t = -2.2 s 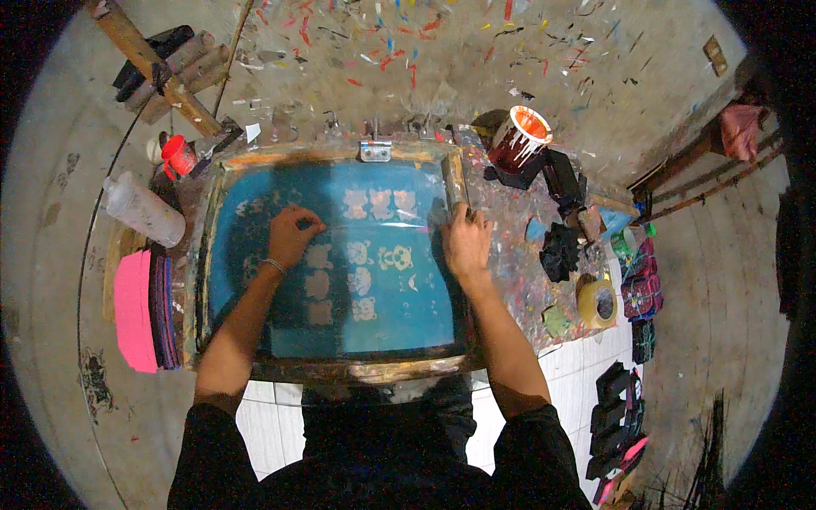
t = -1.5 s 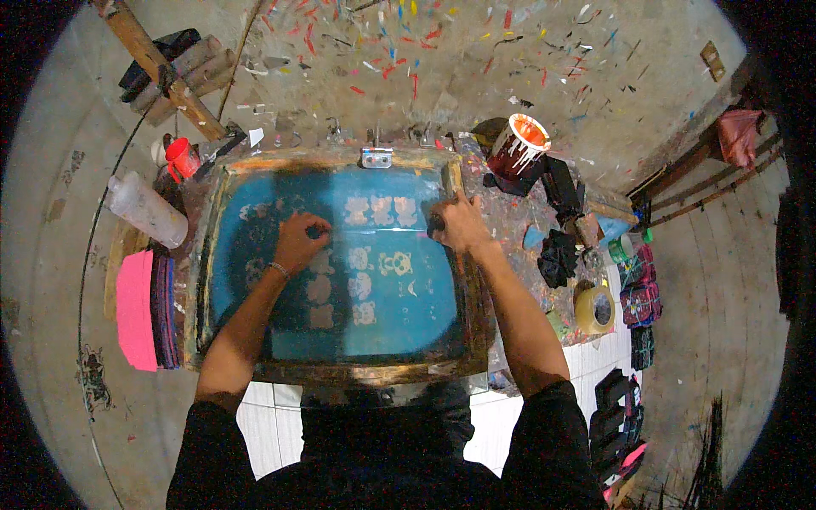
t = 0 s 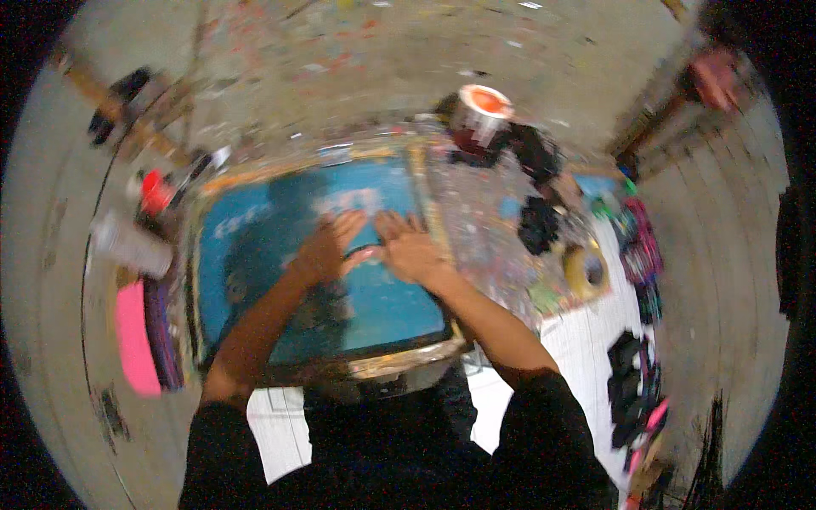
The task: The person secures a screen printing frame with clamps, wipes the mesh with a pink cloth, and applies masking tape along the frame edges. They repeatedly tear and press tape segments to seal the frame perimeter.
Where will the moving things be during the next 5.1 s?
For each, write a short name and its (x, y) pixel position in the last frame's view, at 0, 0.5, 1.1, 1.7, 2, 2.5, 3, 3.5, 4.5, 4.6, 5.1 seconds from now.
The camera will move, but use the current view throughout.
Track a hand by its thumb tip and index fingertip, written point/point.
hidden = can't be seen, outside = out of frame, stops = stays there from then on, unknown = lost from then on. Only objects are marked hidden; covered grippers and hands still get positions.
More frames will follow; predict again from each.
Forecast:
roll of clear packing tape: (585, 270) (585, 270) (584, 259) (458, 448) (440, 453) (469, 434) (541, 435) (557, 437) (578, 264) stops
strip of clear tape: hidden hidden hidden hidden hidden (381, 426) outside hidden hidden hidden (321, 248)
left hand: (362, 253)/(360, 219) (349, 221)/(348, 195) (384, 359)/(380, 320) (465, 446)/(478, 410) (443, 435)/(448, 419) (276, 452)/(275, 417) (82, 462)/(75, 449) unknown
right hand: (368, 251)/(377, 221) (410, 227)/(415, 205) (555, 245)/(558, 244) (462, 435)/(456, 426) (451, 444)/(462, 399) (463, 449)/(460, 417) (528, 509)/(525, 492) (534, 488)/(553, 469) (509, 440)/(522, 415) (510, 433)/(521, 412) (424, 223)/(424, 221)

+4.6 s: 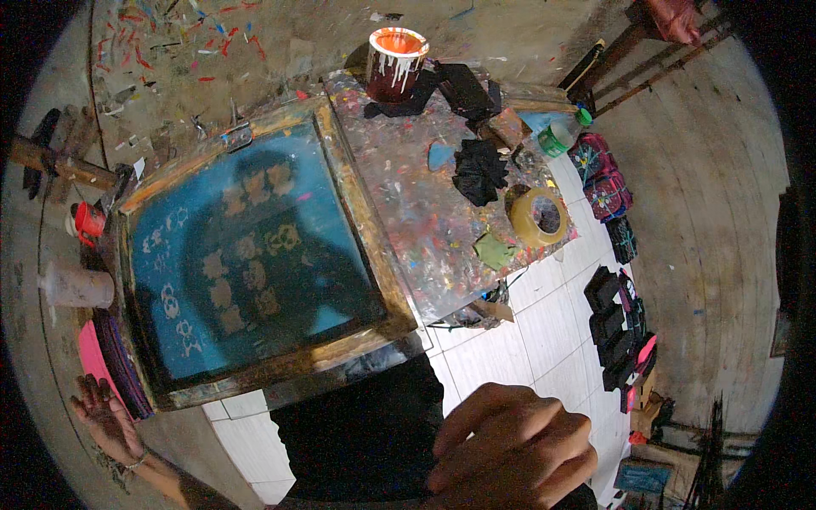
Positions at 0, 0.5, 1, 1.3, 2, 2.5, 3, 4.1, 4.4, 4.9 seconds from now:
roll of clear packing tape: (541, 218) (541, 218) (541, 218) (541, 218) (541, 218) (541, 218) (536, 218) (428, 417) (421, 427) (428, 439)
strip of clear tape: hidden (238, 242) (247, 196) (254, 195) (257, 192) (263, 189) (265, 190) hidden hidden hidden
left hand: (92, 412)/(80, 393) (142, 282)/(138, 272) (184, 232)/(178, 228) (190, 229)/(183, 225) (199, 226)/(192, 222) (200, 212)/(192, 218) (285, 220)/(276, 177) (436, 412)/(442, 397) (410, 412)/(415, 402) (138, 446)/(102, 393)
right hand: (449, 454)/(457, 433) (338, 196)/(339, 193) (329, 164)/(332, 162) (332, 164)/(339, 162) (327, 166)/(339, 155) (330, 154)/(337, 156) (514, 206)/(526, 202) (447, 403)/(444, 393) (412, 447)/(448, 377) (431, 461)/(422, 450)

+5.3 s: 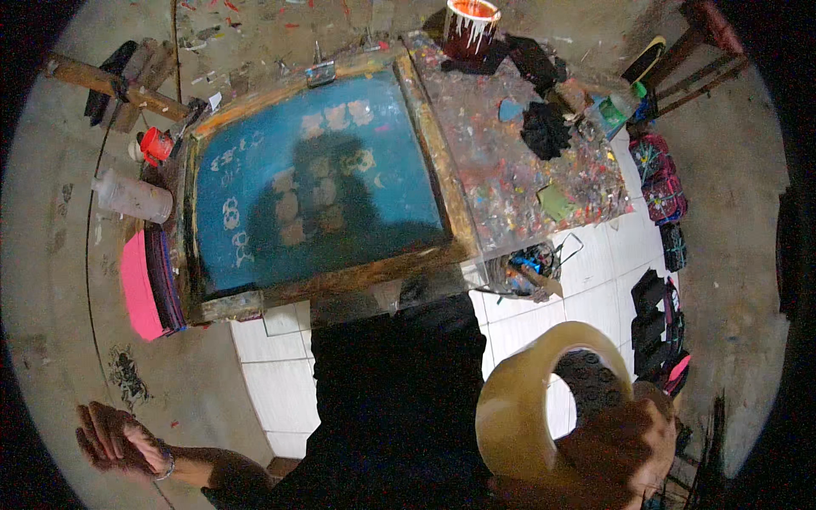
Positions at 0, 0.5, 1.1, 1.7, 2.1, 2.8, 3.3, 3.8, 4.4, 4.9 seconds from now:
roll of clear packing tape: (552, 411) (544, 379) (592, 179) stops
strip of clear tape: hidden hidden hidden hidden (307, 175) (337, 111) (337, 110) (339, 105) (339, 104) (326, 104)
left hand: (90, 441)/(96, 438) (77, 401)/(87, 403) (108, 323)/(122, 328) (91, 321)/(96, 298) (181, 226)/(181, 217) (280, 135)/(273, 130) (290, 136)/(277, 126) (299, 125)/(277, 122) (290, 127)/(282, 124) (276, 124)/(274, 116)
right hand: (513, 488)/(529, 456) (558, 396)/(550, 376) (578, 167)/(589, 147) (492, 324)/(515, 274) (416, 135)/(416, 137) (406, 98)/(419, 73) (400, 103)/(409, 71) (400, 83)/(403, 71) (401, 89)/(395, 74) (393, 93)/(388, 87)

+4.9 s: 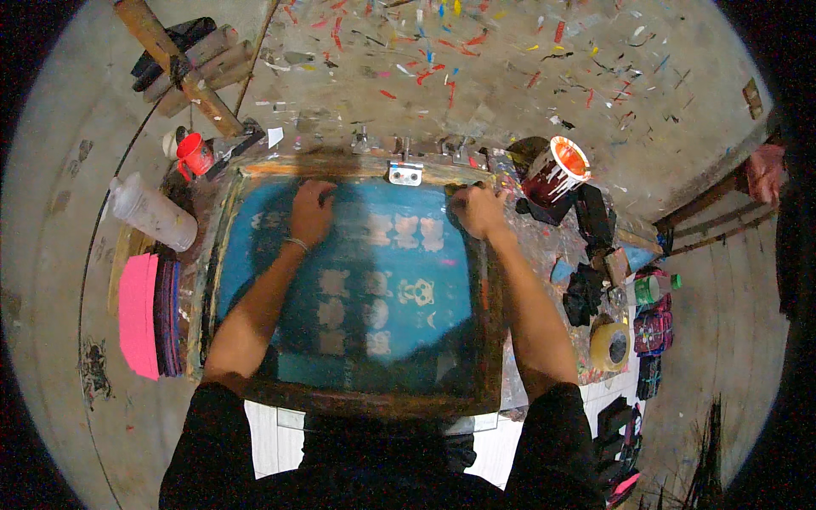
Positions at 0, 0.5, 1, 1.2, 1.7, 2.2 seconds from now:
left hand: (334, 199)/(334, 188) (385, 209)/(402, 200) (384, 210)/(404, 206) (386, 209)/(403, 204) (383, 207)/(394, 201) (386, 208)/(393, 198)

